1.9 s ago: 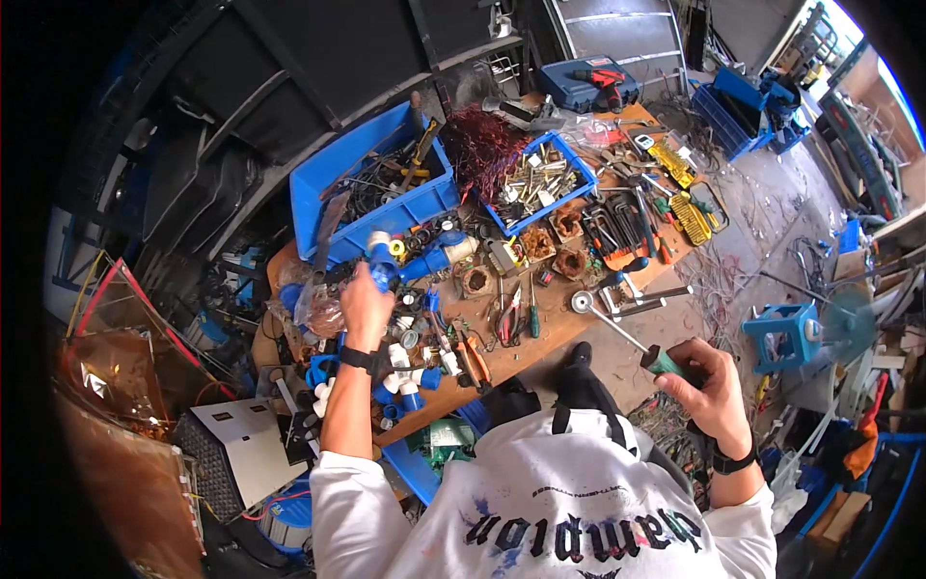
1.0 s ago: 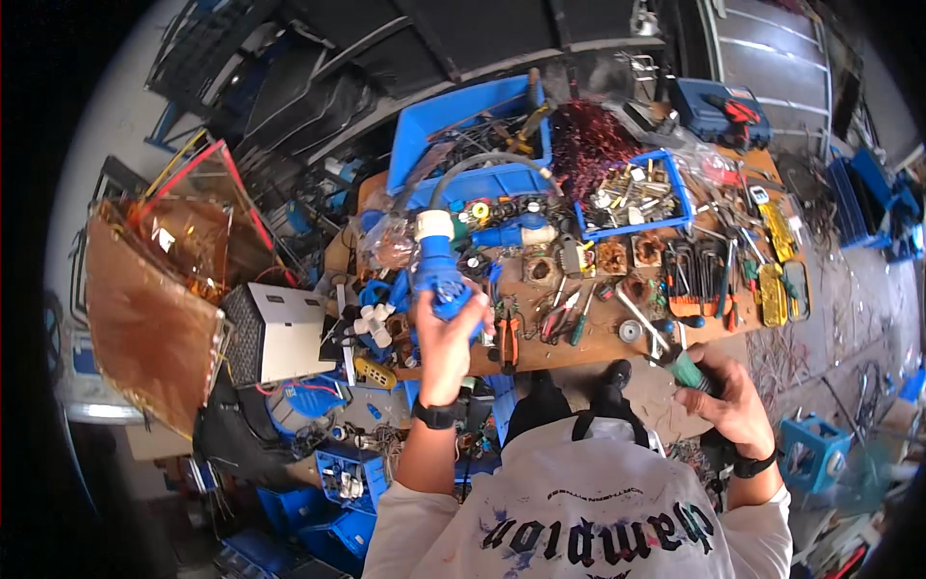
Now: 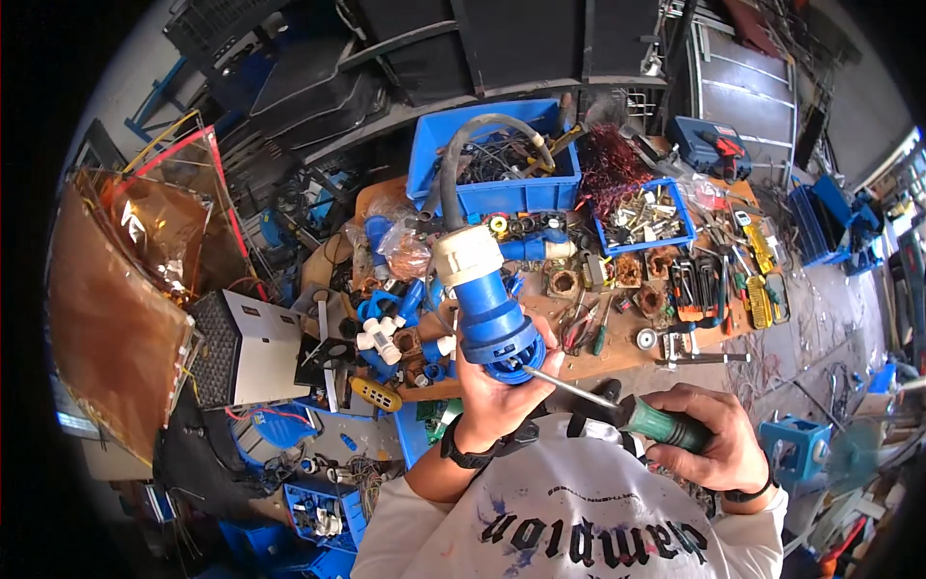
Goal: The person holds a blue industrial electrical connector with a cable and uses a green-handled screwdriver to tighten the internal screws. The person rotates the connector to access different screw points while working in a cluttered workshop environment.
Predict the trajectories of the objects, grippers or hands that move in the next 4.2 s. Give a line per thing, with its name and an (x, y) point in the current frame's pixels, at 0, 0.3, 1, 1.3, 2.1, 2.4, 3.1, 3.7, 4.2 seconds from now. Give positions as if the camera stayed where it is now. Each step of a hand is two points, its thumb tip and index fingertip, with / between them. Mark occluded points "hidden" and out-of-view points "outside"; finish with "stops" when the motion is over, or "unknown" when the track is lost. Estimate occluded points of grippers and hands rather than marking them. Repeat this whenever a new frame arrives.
green-handled screwdriver: (634, 414) (627, 437) (615, 453) (615, 451) (620, 439) (615, 442) (604, 442) (600, 435) (608, 426)
blue and white connector housing with cable: (479, 292) (476, 316) (449, 330) (452, 317) (489, 323) (485, 323) (474, 323) (472, 319) (484, 311)
round blue connector insert with terminals: (514, 362) (516, 382) (494, 401) (492, 387) (502, 390) (498, 393) (488, 391) (486, 386) (493, 382)
left hand: (562, 361)/(515, 309) (562, 379)/(523, 326) (543, 400)/(500, 341) (540, 384)/(496, 328) (543, 372)/(508, 333) (541, 375)/(507, 335) (533, 371)/(500, 338) (529, 367)/(494, 332) (536, 369)/(501, 333)
right hand: (655, 460)/(648, 405) (647, 481)/(643, 425) (636, 501)/(633, 443) (638, 495)/(637, 435) (645, 480)/(634, 435) (650, 472)/(623, 443) (654, 450)/(609, 450) (642, 450)/(606, 441) (628, 463)/(617, 419)

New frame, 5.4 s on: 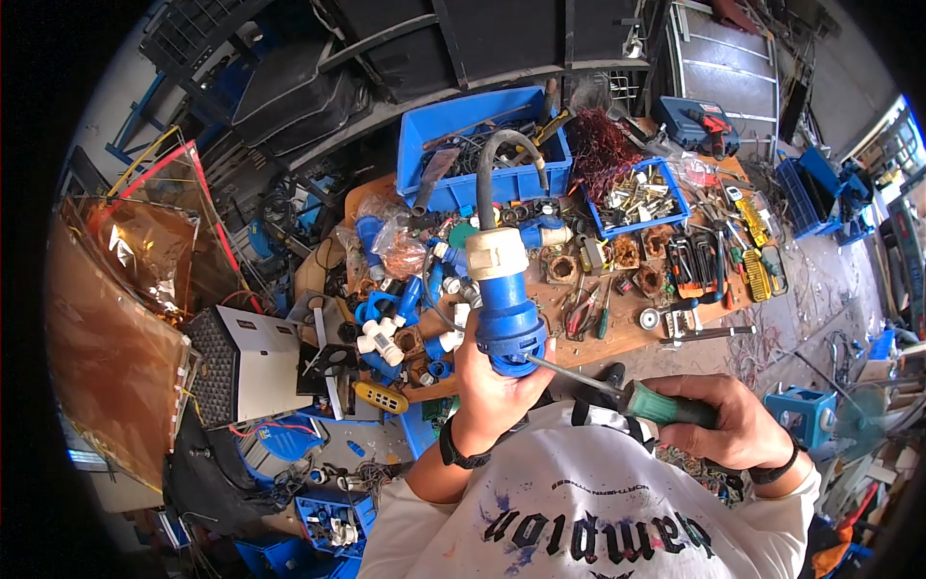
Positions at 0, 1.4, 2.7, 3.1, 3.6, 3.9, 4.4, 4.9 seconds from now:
green-handled screwdriver: (637, 400) (628, 384) (636, 379) (627, 382) (631, 377) stops
blue and white connector housing with cable: (502, 289) (484, 287) (486, 292) (473, 294) (471, 292) (479, 295) (476, 295) (476, 315)
round blue connector insert with terminals: (515, 362) (508, 358) (509, 365) (500, 364) (500, 364) (505, 366) (504, 367) (505, 383)
left hand: (554, 346)/(518, 313) (547, 341)/(508, 310) (549, 356)/(512, 323) (539, 351)/(500, 317) (538, 351)/(500, 317) (547, 356)/(507, 323) stops
right hand: (666, 438)/(645, 393) (662, 435)/(683, 377) (706, 428)/(738, 358) (692, 413)/(713, 395) (693, 412)/(709, 401) (742, 416)/(723, 357) (730, 416)/(717, 336) (740, 389)/(715, 347)

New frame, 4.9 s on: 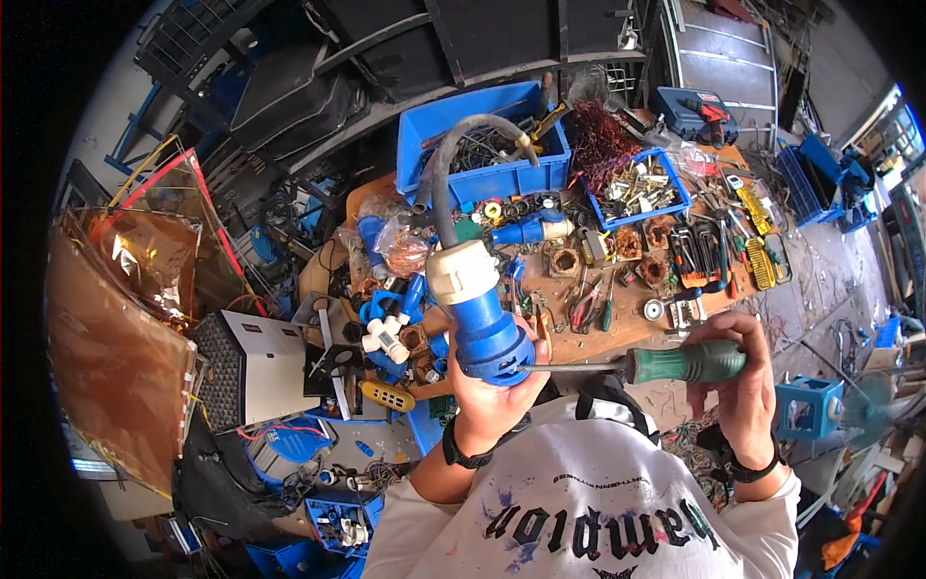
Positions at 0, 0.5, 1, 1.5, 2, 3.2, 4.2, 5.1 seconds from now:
green-handled screwdriver: (638, 365) (630, 380) (631, 379) (634, 378) (644, 387) (628, 356) (742, 297) (775, 285)
blue and white connector housing with cable: (475, 308) (465, 319) (462, 315) (467, 315) (479, 314) (451, 290) (600, 253) (667, 264)
round blue connector insert with terminals: (506, 375) (500, 380) (499, 379) (503, 381) (509, 382) (487, 349) (640, 321) (701, 320)
left hand: (548, 350)/(501, 317) (538, 350)/(492, 321) (540, 351)/(489, 317) (543, 353)/(492, 319) (549, 359)/(499, 321) (522, 342)/(482, 308) (663, 300)/(629, 273) (704, 290)/(691, 275)
right hand: (743, 374)/(717, 333) (697, 391)/(692, 359) (693, 421)/(704, 350) (741, 401)/(716, 353) (736, 416)/(731, 361) (692, 370)/(689, 341) (797, 294)/(775, 271) (806, 296)/(805, 263)

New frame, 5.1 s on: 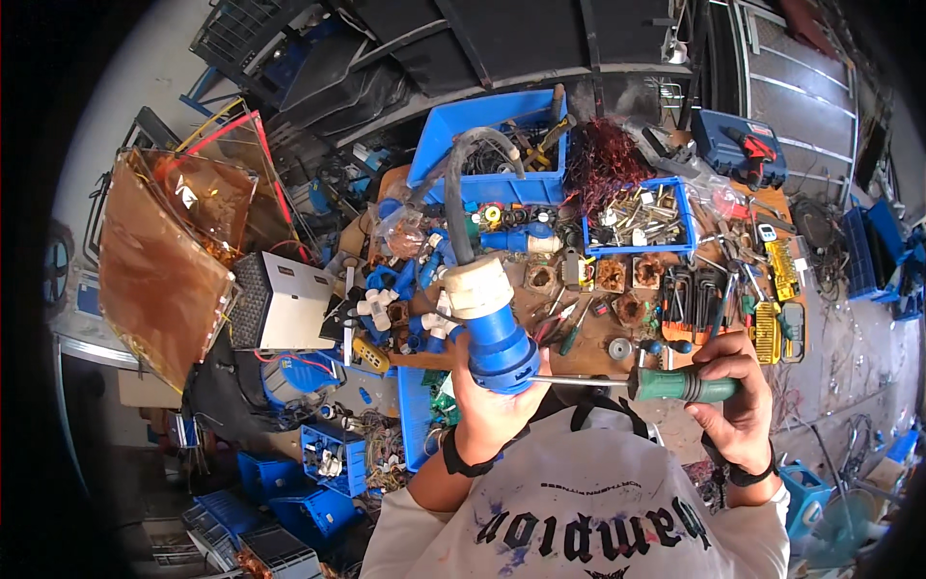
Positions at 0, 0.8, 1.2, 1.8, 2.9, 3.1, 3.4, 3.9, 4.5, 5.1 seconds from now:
green-handled screwdriver: (639, 384) (644, 395) (652, 389) (654, 385) (630, 363) (624, 368) (628, 366) (628, 370) (640, 355) (665, 280)
blue and white connector housing with cable: (488, 320) (501, 315) (511, 309) (519, 284) (512, 263) (517, 264) (526, 266) (532, 269) (532, 270) (619, 298)
round blue connector insert with terminals: (509, 385) (523, 385) (530, 379) (541, 353) (524, 323) (526, 324) (532, 326) (536, 327) (536, 328) (595, 368)
left hand: (541, 356)/(507, 338) (561, 361)/(541, 350) (568, 359)/(526, 325) (572, 336)/(553, 322) (549, 320)/(523, 292) (552, 320)/(526, 297) (557, 325)/(532, 302) (560, 327)/(536, 306) (563, 329)/(543, 307) (625, 385)/(617, 339)
right hand: (686, 414)/(705, 372) (675, 424)/(684, 377) (676, 419)/(685, 374) (674, 414)/(680, 375) (650, 398)/(655, 367) (647, 397)/(651, 368) (649, 398)/(653, 369) (648, 401)/(649, 379) (653, 389)/(656, 371) (653, 318)/(644, 311)

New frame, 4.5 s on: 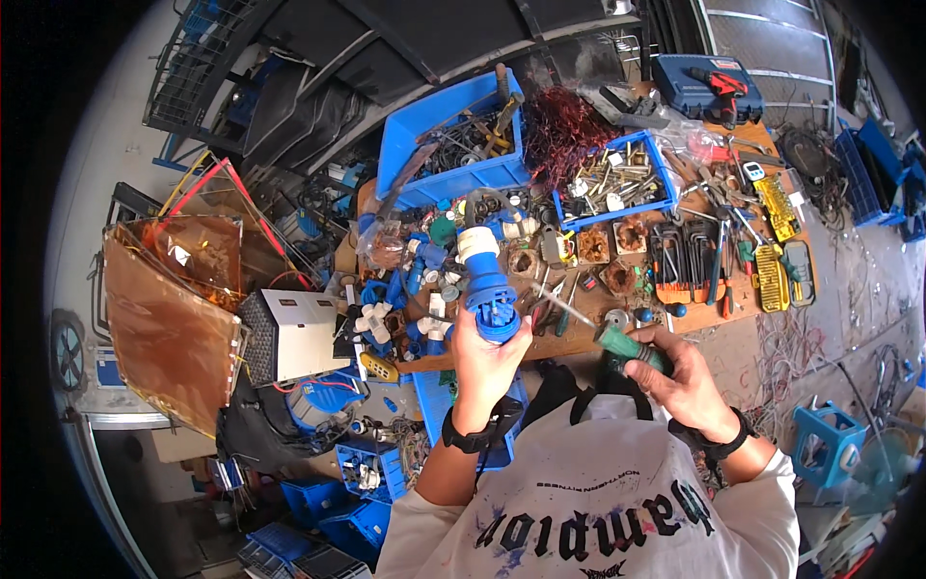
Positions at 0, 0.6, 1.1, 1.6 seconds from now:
green-handled screwdriver: (609, 337) (612, 256) (628, 207) (656, 222)
blue and white connector housing with cable: (483, 266) (565, 285) (586, 257) (622, 248)
round blue connector insert with terminals: (498, 324) (552, 362) (556, 364) (533, 356)
left hand: (526, 321)/(501, 303) (589, 375)/(573, 327) (590, 387)/(575, 335) (567, 374)/(533, 301)
right hand: (628, 373)/(632, 351) (600, 303)/(595, 294) (609, 267)/(599, 252) (645, 248)/(639, 255)

